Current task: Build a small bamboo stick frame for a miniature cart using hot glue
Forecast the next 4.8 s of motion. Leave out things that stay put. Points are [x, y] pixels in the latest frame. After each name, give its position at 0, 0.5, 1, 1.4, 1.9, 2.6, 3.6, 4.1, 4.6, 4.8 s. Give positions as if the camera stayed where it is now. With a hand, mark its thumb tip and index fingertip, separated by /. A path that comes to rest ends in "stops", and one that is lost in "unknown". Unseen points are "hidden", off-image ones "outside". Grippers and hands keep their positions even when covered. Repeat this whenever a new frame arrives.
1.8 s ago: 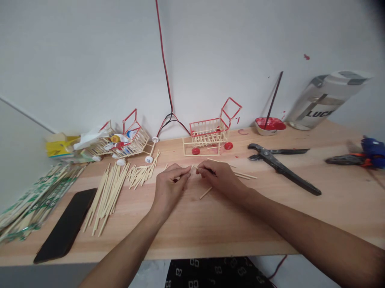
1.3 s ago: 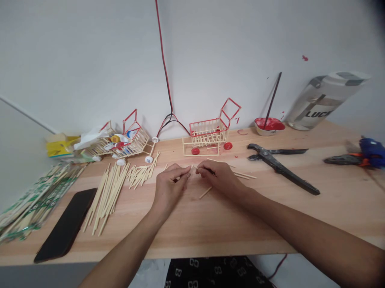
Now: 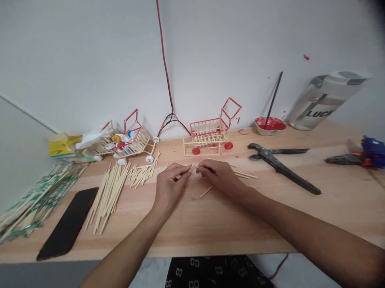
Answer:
bamboo stick frame piece: [191, 170] [191, 170] [191, 170] [184, 183] stops
left hand: [190, 173]/[194, 167] [190, 173]/[194, 166] [191, 173]/[194, 167] [185, 166]/[186, 159] [166, 155]/[162, 166] [155, 156]/[156, 166] [159, 176]/[164, 166] [178, 158]/[177, 165] [190, 169]/[188, 162] [192, 171]/[190, 163]

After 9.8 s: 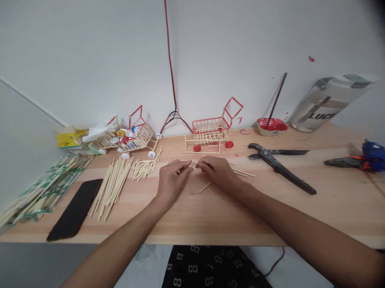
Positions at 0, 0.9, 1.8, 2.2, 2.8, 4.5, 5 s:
bamboo stick frame piece: [191, 166] [190, 165] [189, 166] [182, 195] stops
left hand: [191, 168]/[193, 163] [190, 168]/[193, 162] [190, 169]/[194, 164] [185, 162]/[185, 154] [198, 160]/[200, 162] outside [168, 161]/[172, 157]

